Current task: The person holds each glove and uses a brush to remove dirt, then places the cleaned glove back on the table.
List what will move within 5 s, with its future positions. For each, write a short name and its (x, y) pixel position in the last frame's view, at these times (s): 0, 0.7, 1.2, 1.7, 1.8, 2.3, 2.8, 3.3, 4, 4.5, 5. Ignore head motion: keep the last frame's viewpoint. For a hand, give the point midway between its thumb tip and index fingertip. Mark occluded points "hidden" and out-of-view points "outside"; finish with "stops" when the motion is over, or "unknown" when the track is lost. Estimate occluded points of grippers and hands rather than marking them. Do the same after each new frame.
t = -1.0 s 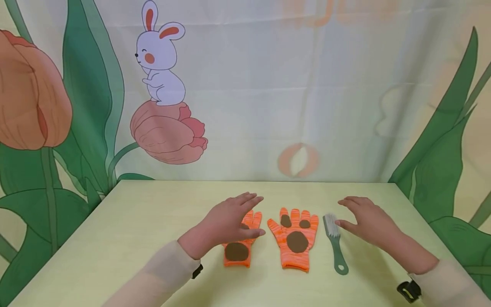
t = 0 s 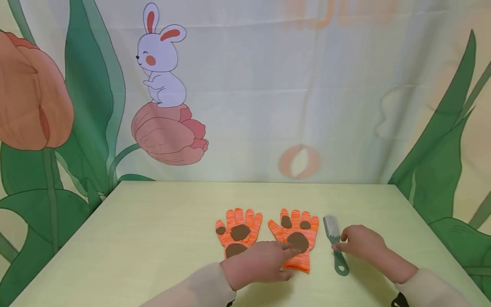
green scrubbing brush: (336, 244) (336, 242) (337, 239) (343, 228) (344, 225) (334, 213) (328, 218) (325, 225) stops
left hand: (287, 251) (280, 260) (278, 261) (274, 240) (273, 239) unknown
right hand: (324, 237) (324, 236) (326, 234) (329, 224) (329, 221) (322, 210) (317, 216) (316, 222) (314, 221) (315, 221) (317, 225)

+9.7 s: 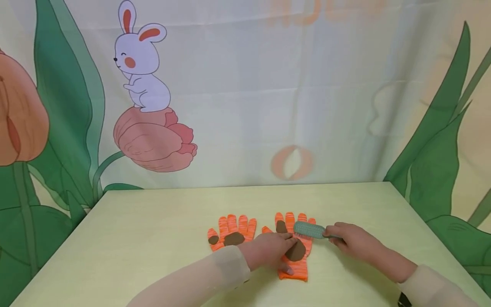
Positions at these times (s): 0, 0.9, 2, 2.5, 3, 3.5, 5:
green scrubbing brush: (321, 232) (322, 228) (325, 223) (317, 219) (320, 230) (329, 220) (322, 219)

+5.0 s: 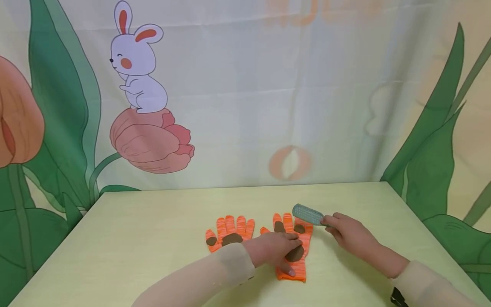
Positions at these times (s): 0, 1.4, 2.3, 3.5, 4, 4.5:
green scrubbing brush: (320, 219) (314, 230) (318, 226) (317, 231) stops

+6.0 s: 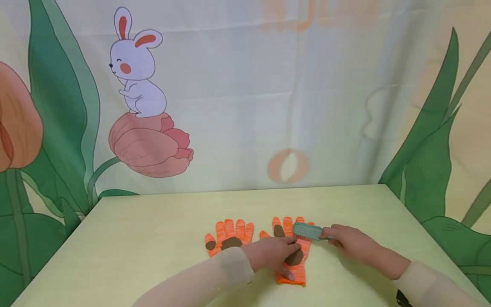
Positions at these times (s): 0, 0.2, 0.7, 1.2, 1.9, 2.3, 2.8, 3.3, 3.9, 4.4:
green scrubbing brush: (319, 233) (322, 222) (318, 223) (314, 220) (318, 235) (317, 235) (321, 232) (329, 219) (312, 232) (314, 232)

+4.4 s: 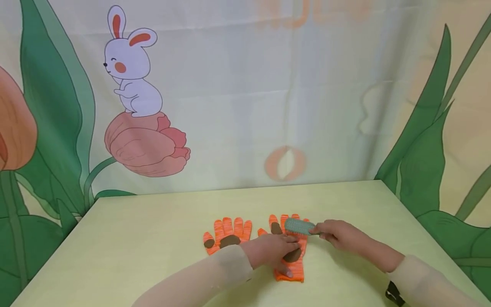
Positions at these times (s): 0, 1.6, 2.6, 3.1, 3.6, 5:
green scrubbing brush: (311, 229) (325, 210) (315, 223) (314, 226) hidden (316, 231)
right hand: (303, 224) (310, 214) (306, 221) (305, 226) unknown

